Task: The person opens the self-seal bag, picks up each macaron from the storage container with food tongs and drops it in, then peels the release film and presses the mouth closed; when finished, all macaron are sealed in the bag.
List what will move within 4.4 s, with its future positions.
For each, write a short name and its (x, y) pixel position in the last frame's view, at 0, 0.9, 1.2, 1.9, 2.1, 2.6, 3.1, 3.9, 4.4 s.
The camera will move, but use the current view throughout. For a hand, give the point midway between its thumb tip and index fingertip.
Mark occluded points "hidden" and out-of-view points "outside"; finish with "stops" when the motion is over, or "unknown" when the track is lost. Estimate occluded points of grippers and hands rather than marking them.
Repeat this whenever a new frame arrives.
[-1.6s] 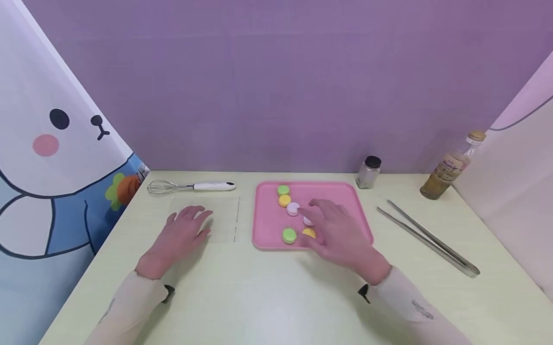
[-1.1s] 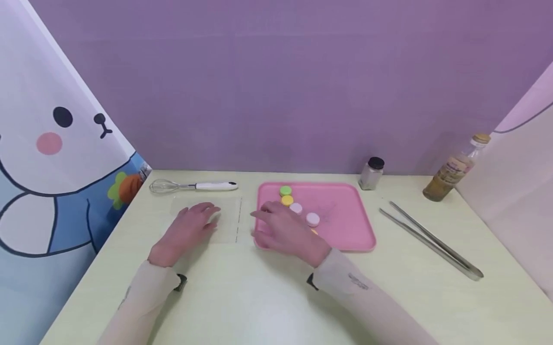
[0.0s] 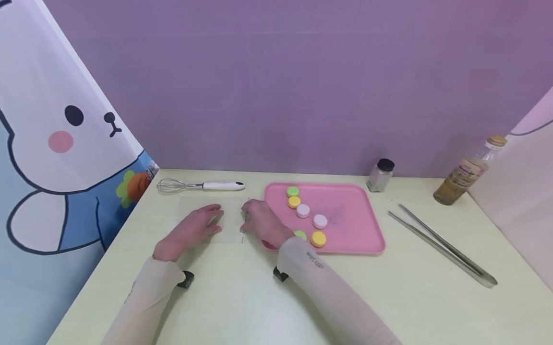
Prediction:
left hand: (219, 219) (214, 218) (212, 215) (204, 209) stops
right hand: (239, 222) (239, 226) (239, 227) (240, 229) (241, 230) (245, 218) (270, 207) (349, 242) (404, 261)

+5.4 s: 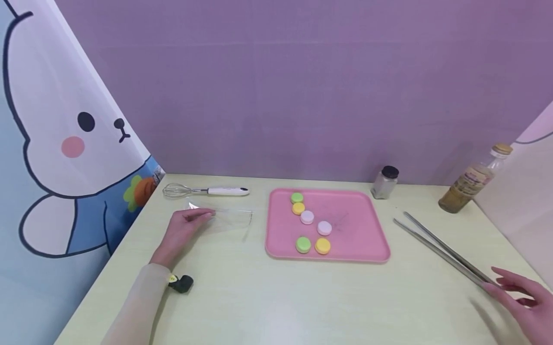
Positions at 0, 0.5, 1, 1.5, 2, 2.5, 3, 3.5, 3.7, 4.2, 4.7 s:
metal food tongs: (451, 255) (451, 255) (451, 255) (448, 252) (446, 251) (446, 252) (440, 247) (409, 257) (399, 258) (380, 255) (372, 251)
right hand: (488, 276) (494, 278) (472, 265) (454, 258) (449, 256) (453, 259) (448, 257) (423, 266) (412, 268) (393, 264) (385, 260)

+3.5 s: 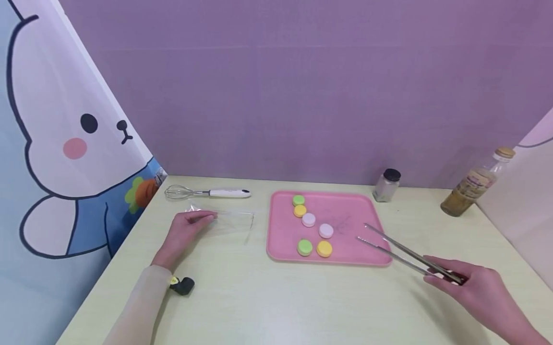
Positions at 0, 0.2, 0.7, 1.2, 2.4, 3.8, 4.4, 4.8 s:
metal food tongs: (411, 260) (402, 261) (382, 257) (374, 254) (365, 252) (330, 242) (290, 234) (276, 233)
lavender macaron: (326, 231) (326, 231) (326, 231) (326, 231) (326, 231) (288, 225) (254, 220) (242, 223)
right hand: (425, 270) (414, 271) (395, 267) (387, 264) (376, 262) (340, 254) (302, 242) (289, 241)

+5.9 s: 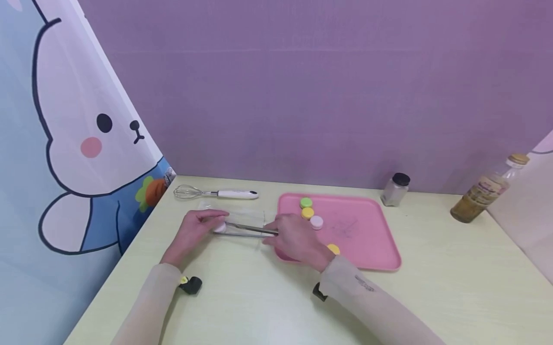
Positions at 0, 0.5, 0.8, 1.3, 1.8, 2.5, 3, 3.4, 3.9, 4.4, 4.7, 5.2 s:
metal food tongs: (249, 231) (247, 230) (246, 229) (245, 230) (253, 231) (287, 233) (310, 238) (338, 250) (368, 265) (391, 274) (393, 275) (382, 272)
right hand: (261, 238) (260, 237) (258, 237) (257, 237) (266, 237) (300, 240) (323, 247) (350, 260) (382, 278) (407, 288) (409, 288) (396, 283)

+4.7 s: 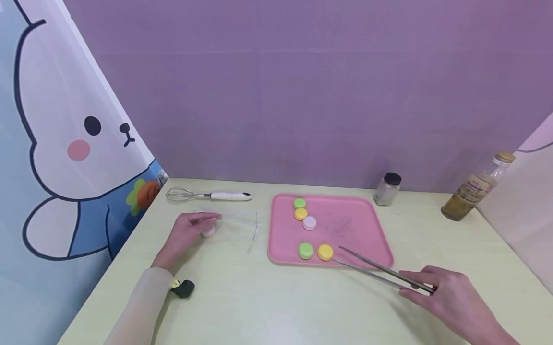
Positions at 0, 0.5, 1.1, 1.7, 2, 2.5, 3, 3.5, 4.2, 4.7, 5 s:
metal food tongs: (385, 274) (374, 271) (368, 266) (370, 264) (359, 259) (319, 244) (288, 235) (265, 230) (251, 226) (246, 223) (240, 223)
yellow macaron: (325, 252) (325, 252) (324, 250) (322, 245) (311, 240) (277, 231) (251, 226) (233, 225) (222, 220) stops
right hand: (401, 287) (388, 282) (381, 277) (382, 277) (371, 268) (332, 252) (301, 243) (276, 239) (261, 232) (254, 229) (250, 228)

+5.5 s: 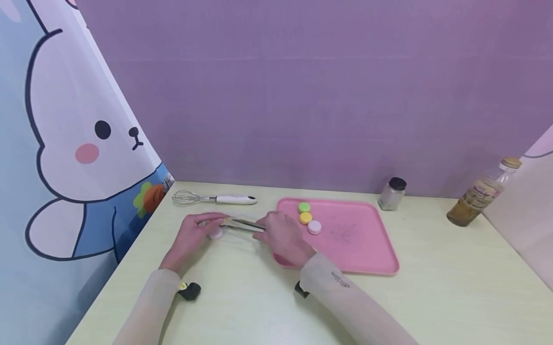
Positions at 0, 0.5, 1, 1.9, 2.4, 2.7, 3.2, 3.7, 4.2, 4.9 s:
metal food tongs: (243, 225) (250, 228) (270, 236) (328, 259) (350, 270) (360, 275) (359, 274) (352, 271) (351, 271) (324, 258)
green macaron: (310, 255) (310, 255) (310, 255) (310, 255) (310, 255) (310, 255) (310, 255) (311, 253) (310, 252) (285, 240)
right hand: (252, 233) (261, 236) (281, 245) (340, 270) (363, 281) (373, 285) (372, 285) (363, 282) (362, 283) (335, 268)

